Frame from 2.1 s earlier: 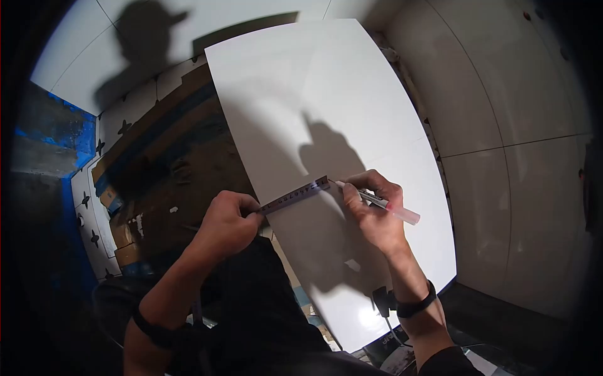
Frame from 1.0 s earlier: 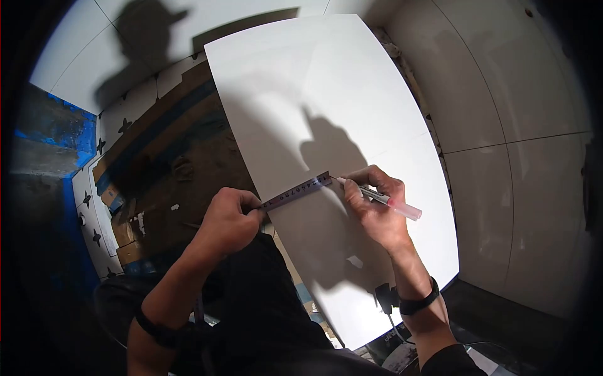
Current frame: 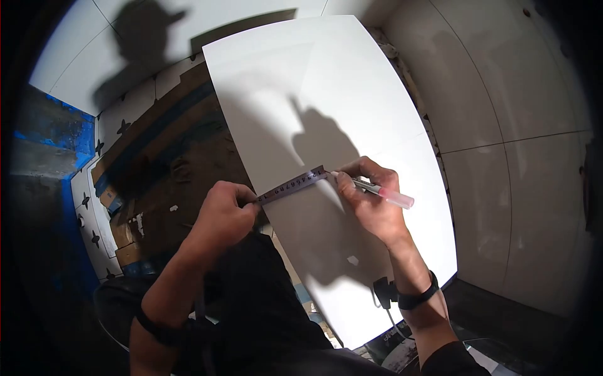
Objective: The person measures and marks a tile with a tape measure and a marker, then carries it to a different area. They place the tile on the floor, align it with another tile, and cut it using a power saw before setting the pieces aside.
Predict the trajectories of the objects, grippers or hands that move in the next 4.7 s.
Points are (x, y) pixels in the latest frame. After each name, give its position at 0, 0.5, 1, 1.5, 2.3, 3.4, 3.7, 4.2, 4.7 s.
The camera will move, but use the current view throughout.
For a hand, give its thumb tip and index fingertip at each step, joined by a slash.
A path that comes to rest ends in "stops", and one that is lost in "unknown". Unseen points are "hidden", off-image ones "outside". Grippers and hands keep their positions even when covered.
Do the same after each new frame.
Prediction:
tape measure blade: (287, 188) (289, 187) (286, 184) (286, 186) (286, 186) (310, 227) (300, 208) (294, 202) (327, 265)
marker with pink cap: (373, 189) (386, 184) (375, 193) (372, 192) (369, 190) (388, 233) (383, 210) (375, 199) (400, 276)
left hand: (253, 208)/(257, 206) (256, 207)/(255, 210) (256, 205)/(254, 209) (254, 206)/(255, 210) (254, 206)/(254, 209) (275, 244)/(274, 244) (265, 230)/(267, 226) (259, 219)/(260, 221) (293, 282)/(293, 281)
right hand: (341, 174)/(344, 178) (351, 168)/(352, 160) (348, 175)/(346, 167) (341, 177)/(340, 175) (337, 175)/(340, 175) (362, 221)/(361, 220) (351, 200)/(354, 197) (345, 191)/(348, 191) (376, 267)/(377, 262)

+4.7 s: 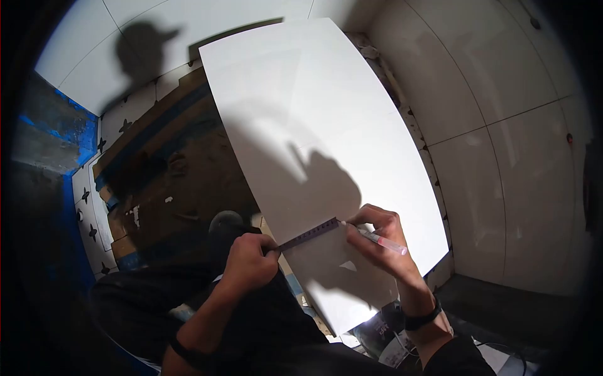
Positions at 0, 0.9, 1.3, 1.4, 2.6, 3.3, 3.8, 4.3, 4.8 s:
large white tile: (322, 166) (325, 159) (339, 164) (338, 163) (334, 164) stops
tape measure blade: (307, 235) (286, 191) (279, 162) (282, 168) (277, 180) stops
marker with pink cap: (376, 239) (422, 232) (407, 254) (406, 252) (361, 226) (349, 221) (348, 218) (344, 220) (342, 220)
left hand: (274, 251)/(274, 251) (257, 212)/(257, 216) (248, 175)/(246, 179) (251, 176)/(249, 178) (246, 176)/(242, 180) stops
right hand: (351, 229)/(353, 226) (426, 221)/(423, 225) (413, 244)/(414, 244) (413, 243)/(419, 243) (348, 200)/(344, 202) (334, 198)/(336, 200) (330, 197)/(334, 199) (324, 198)/(331, 197) (325, 199)/(330, 199)

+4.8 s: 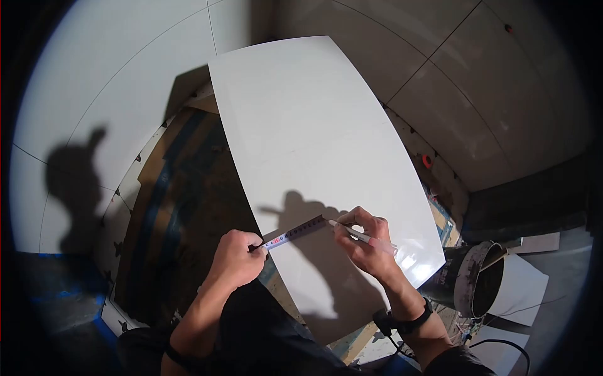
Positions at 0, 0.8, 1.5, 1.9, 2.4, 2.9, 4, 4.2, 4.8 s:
tape measure blade: (289, 235) (292, 245) (291, 251) (290, 252) (291, 256) (290, 262) (299, 290) (299, 290) (305, 297)
marker with pink cap: (364, 237) (363, 248) (362, 250) (360, 250) (360, 253) (358, 256) (372, 290) (370, 289) (377, 298)
left hand: (260, 248)/(261, 254) (263, 256)/(261, 259) (261, 260)/(260, 263) (261, 262)/(261, 266) (260, 267)/(262, 270) (260, 271)/(259, 276) (270, 300)/(270, 304) (269, 300)/(269, 303) (277, 310)/(276, 311)
right hand: (340, 229)/(343, 225) (342, 238)/(341, 234) (338, 243)/(339, 239) (338, 243)/(339, 238) (335, 245)/(337, 241) (334, 249)/(335, 246) (345, 282)/(347, 278) (345, 282)/(346, 278) (352, 290)/(354, 289)

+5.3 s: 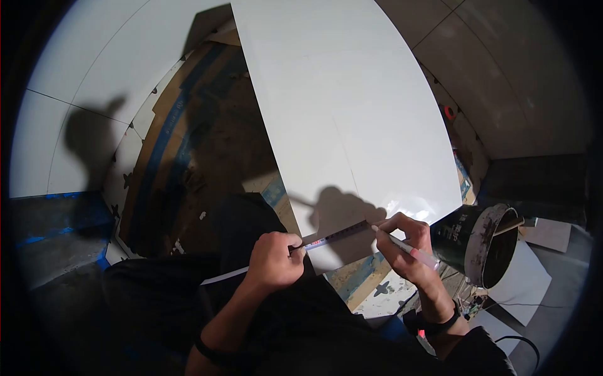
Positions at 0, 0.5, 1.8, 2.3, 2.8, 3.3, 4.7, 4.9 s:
tape measure blade: (330, 238) (332, 249) (334, 266) (336, 270) (328, 232) (298, 231) hidden (63, 199)
marker with pink cap: (406, 247) (409, 257) (410, 275) (410, 278) (419, 238) (432, 181) hidden (76, 202)
left hand: (299, 250)/(297, 251) (304, 259)/(301, 260) (311, 274)/(307, 276) (314, 279)/(311, 279) (336, 286)/(314, 292) (329, 293)/(331, 289) unknown
right hand: (381, 235)/(384, 231) (383, 244)/(387, 240) (386, 263)/(389, 258) (388, 265)/(390, 263) (402, 230)/(404, 214) (425, 134)/(394, 170) (400, 164)/(383, 169) (423, 179)/(412, 182)

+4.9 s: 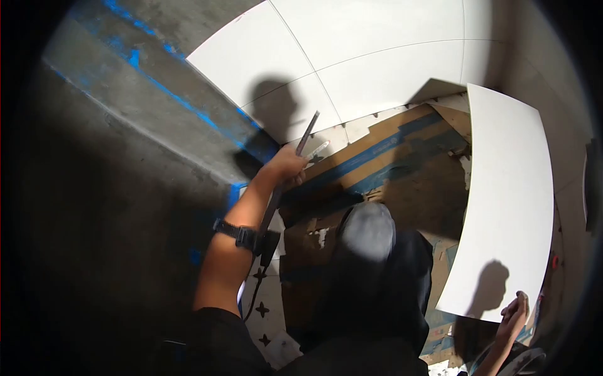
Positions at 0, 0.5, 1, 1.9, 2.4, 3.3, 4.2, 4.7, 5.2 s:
large white tile: (509, 205) (509, 205) (509, 205) (510, 237) (524, 367) hidden hidden hidden hidden
tape measure blade: (303, 139) (245, 180) hidden hidden hidden hidden hidden hidden hidden
marker with pink cap: (315, 152) (255, 183) hidden hidden hidden hidden hidden hidden hidden
left hand: (308, 159)/(304, 169) (255, 192)/(246, 194) (361, 166)/(357, 162) (464, 74)/(447, 73) unknown
right hand: (523, 294)/(517, 293) (509, 325)/(504, 324) (475, 341)/(465, 333) (493, 373)/(485, 366) unknown

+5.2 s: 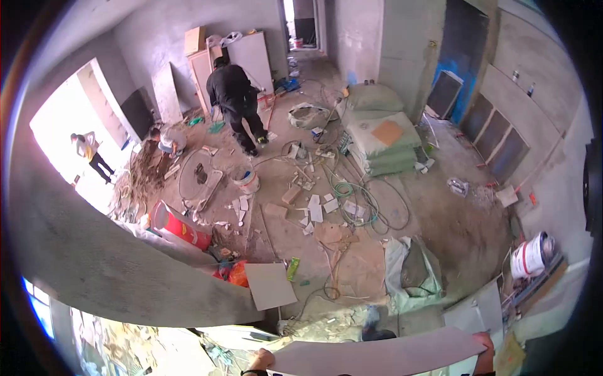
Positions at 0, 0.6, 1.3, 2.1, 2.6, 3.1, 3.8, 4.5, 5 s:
large white tile: (377, 355) (386, 261) (354, 170) (324, 126) (316, 121) (311, 118) (294, 134) (300, 146) (285, 184)
left hand: (269, 363)/(267, 360) (284, 305)/(278, 314) (291, 239)/(289, 249) (296, 182)/(299, 191) (294, 182)/(297, 191) (294, 176)/(298, 185) (276, 195)/(279, 204) (280, 200)/(284, 207) (271, 233)/(277, 234)
right hand: (472, 337)/(470, 337) (448, 224)/(449, 229) (388, 127)/(390, 131) (331, 100)/(335, 103) (323, 92)/(325, 95) (319, 89)/(323, 90) (303, 103)/(307, 105) (315, 114)/(317, 116) (300, 154)/(300, 157)

